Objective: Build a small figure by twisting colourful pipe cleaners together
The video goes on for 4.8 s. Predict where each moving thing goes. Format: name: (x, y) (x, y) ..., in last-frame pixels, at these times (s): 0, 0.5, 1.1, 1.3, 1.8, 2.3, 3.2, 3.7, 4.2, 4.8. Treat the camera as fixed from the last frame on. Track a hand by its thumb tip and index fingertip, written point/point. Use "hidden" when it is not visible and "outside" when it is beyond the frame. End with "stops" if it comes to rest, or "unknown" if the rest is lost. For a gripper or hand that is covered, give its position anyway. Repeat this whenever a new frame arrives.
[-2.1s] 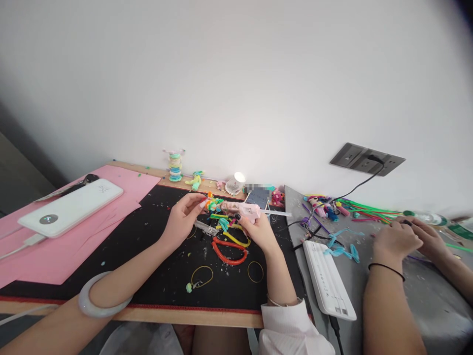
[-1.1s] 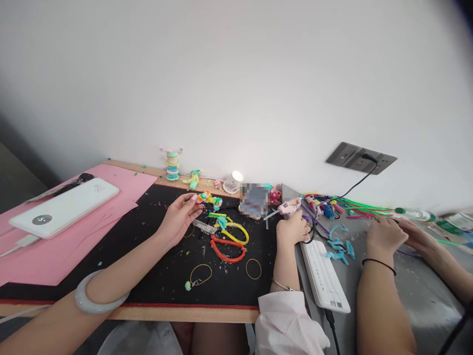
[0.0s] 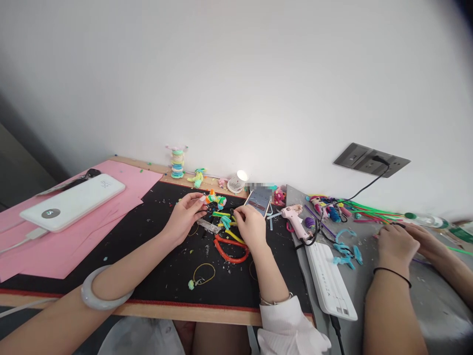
multicoloured pipe cleaner figure: (211, 198) (208, 198) (205, 197) (202, 197) (178, 190) (173, 182) (206, 199) (207, 199) (213, 204) (216, 207)
teal pipe cleaner piece: (225, 222) (230, 211) (219, 220) stops
short green pipe cleaner piece: hidden hidden hidden hidden hidden hidden hidden (232, 215) (230, 205) (224, 207)
left hand: (205, 199)/(204, 197) (203, 197)/(202, 195) (201, 196)/(200, 195) (199, 194)/(198, 196) (169, 183)/(172, 192) (166, 180)/(167, 184) (204, 195)/(202, 197) (205, 196)/(203, 198) (213, 204)/(209, 203) (217, 215)/(209, 207)
right hand: (235, 213)/(234, 215) (237, 210)/(229, 207) (271, 204)/(264, 204) (280, 204)/(270, 206) (262, 204)/(256, 212) (254, 206)/(249, 214) (239, 215)/(234, 211) (238, 215)/(235, 217) (237, 209)/(232, 206) (231, 211)/(225, 207)

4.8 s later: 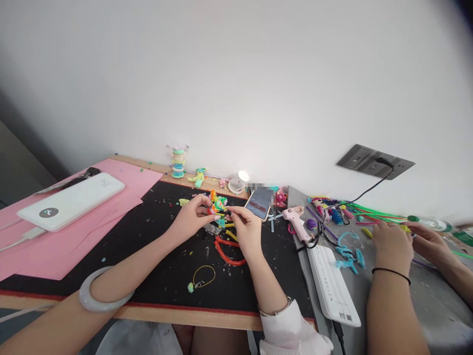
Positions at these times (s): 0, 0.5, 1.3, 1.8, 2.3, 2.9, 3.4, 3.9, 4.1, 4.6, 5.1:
multicoloured pipe cleaner figure: (217, 208) (217, 207) (220, 210) (221, 209) (221, 210) (220, 211) (220, 213) (220, 216) stops
left hand: (218, 217)/(210, 208) (219, 217)/(211, 210) (220, 220)/(214, 211) (222, 216)/(223, 207) (220, 211)/(221, 210) (219, 210)/(221, 210) (220, 212)/(222, 213) (219, 215)/(220, 218) stops
right hand: (232, 212)/(227, 208) (233, 213)/(228, 211) (230, 213)/(228, 214) (231, 213)/(228, 214) (230, 214)/(228, 215) (230, 215)/(230, 208) (228, 215)/(229, 210) (227, 218)/(229, 213) stops

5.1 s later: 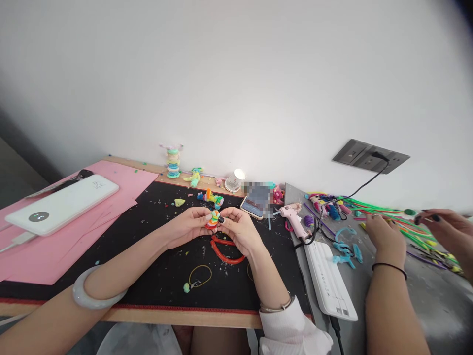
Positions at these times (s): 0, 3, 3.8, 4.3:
multicoloured pipe cleaner figure: (214, 218) (213, 209) (218, 218) (219, 239)
small magenta pipe cleaner piece: hidden hidden (250, 216) (235, 231)
left hand: (213, 217)/(214, 221) (211, 210)/(213, 205) (218, 223)/(219, 215) (220, 242)/(225, 233)

